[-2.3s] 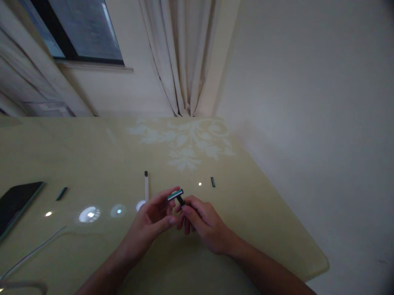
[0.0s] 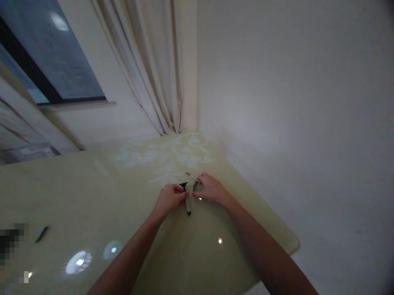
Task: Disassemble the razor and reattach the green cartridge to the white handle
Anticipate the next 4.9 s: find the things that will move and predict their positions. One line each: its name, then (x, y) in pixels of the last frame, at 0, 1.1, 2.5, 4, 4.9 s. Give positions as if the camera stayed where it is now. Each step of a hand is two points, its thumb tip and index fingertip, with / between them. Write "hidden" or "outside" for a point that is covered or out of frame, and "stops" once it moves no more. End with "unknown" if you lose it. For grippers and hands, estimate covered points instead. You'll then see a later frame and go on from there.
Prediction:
silver and black razor: (187, 201) (176, 191) stops
white toothbrush with dark bristles: (198, 180) (179, 206) (116, 214) (152, 211) (164, 218)
green razor cartridge: (195, 188) (161, 213) (165, 221) (164, 203) (163, 206)
left hand: (188, 191)/(185, 188) (167, 226)/(166, 207) (107, 204)/(118, 212) (153, 209)/(163, 224) (161, 216)/(158, 242)
right hand: (194, 194)/(195, 185) (162, 233)/(168, 213) (169, 238)/(171, 219) (167, 220)/(168, 200) (167, 221)/(169, 202)

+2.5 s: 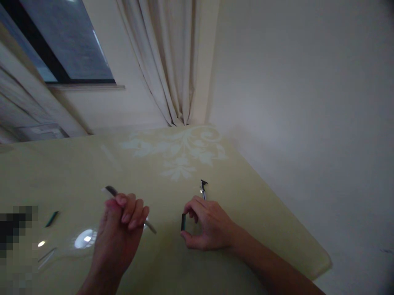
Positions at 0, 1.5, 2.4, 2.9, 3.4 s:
white toothbrush with dark bristles: (130, 209) (167, 208) (181, 217) (177, 214) (175, 213)
green razor cartridge: (183, 222) (189, 206) (189, 210) stops
left hand: (123, 199)/(132, 207) (168, 206)/(177, 222) (177, 215)/(172, 242) (176, 213)/(171, 239) (173, 213)/(168, 241)
right hand: (183, 238)/(185, 217) (186, 221)/(186, 199) (186, 223)/(188, 201) stops

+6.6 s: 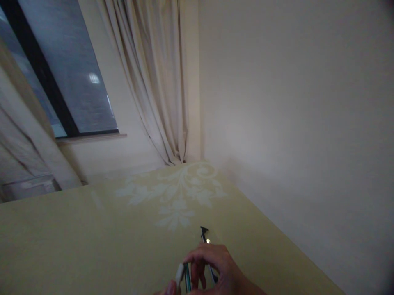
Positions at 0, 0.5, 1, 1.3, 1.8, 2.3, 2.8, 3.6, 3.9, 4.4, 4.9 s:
white toothbrush with dark bristles: hidden hidden (180, 280) (180, 280) (174, 277) (178, 284) (182, 287) (172, 274) (172, 277) (181, 285) (172, 279)
green razor cartridge: (188, 277) (194, 266) (189, 277) (189, 276) (193, 263) (192, 272) (190, 276) (190, 274) (192, 277) (189, 277) (188, 274)
right hand: outside/(185, 264) outside/(188, 254) outside/(185, 263) outside/(185, 263) (188, 287)/(188, 254) outside/(188, 260) outside/(185, 265) outside/(186, 264) outside/(188, 265) outside/(185, 264) outside/(183, 263)

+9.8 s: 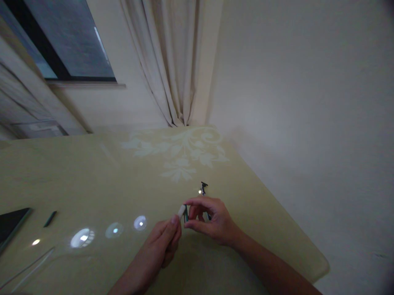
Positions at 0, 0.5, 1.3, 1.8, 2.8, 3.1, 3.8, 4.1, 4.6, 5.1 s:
white toothbrush with dark bristles: (180, 216) (178, 214) (174, 210) (183, 215) (179, 211) (177, 209) (185, 218) (184, 216) (180, 213) (175, 206)
green razor cartridge: (187, 213) (188, 212) (189, 212) (190, 208) (193, 208) (195, 207) (193, 209) stops
left hand: (177, 214)/(171, 239) (176, 212)/(171, 238) (176, 212)/(172, 236) (181, 215)/(182, 227) (179, 214)/(177, 235) (178, 215)/(175, 237) (179, 216)/(177, 238) (179, 215)/(176, 236) (178, 213)/(175, 235) (175, 211)/(171, 231)
right hand: (183, 229)/(182, 205) (185, 227)/(184, 203) (185, 227)/(185, 203) (188, 221)/(188, 200) (190, 220)/(191, 199) (191, 221)/(193, 200) (190, 222)/(192, 200) stops

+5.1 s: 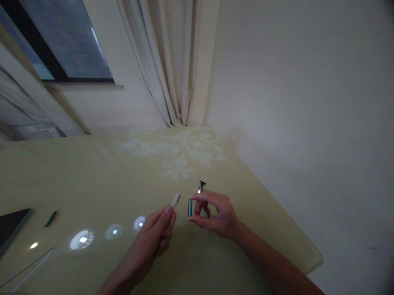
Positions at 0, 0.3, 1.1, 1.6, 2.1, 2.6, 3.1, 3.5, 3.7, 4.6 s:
white toothbrush with dark bristles: (173, 205) (174, 206) (177, 209) (176, 212) (172, 206) (180, 216) (177, 219) (176, 213) (184, 219) (177, 209)
left hand: (173, 209)/(170, 229) (174, 211)/(171, 231) (174, 211)/(171, 231) (174, 210)/(173, 231) (173, 208)/(169, 229) (177, 213)/(172, 234) (175, 214)/(171, 236) (175, 214)/(171, 235) (177, 216)/(173, 237) (175, 211)/(171, 232)

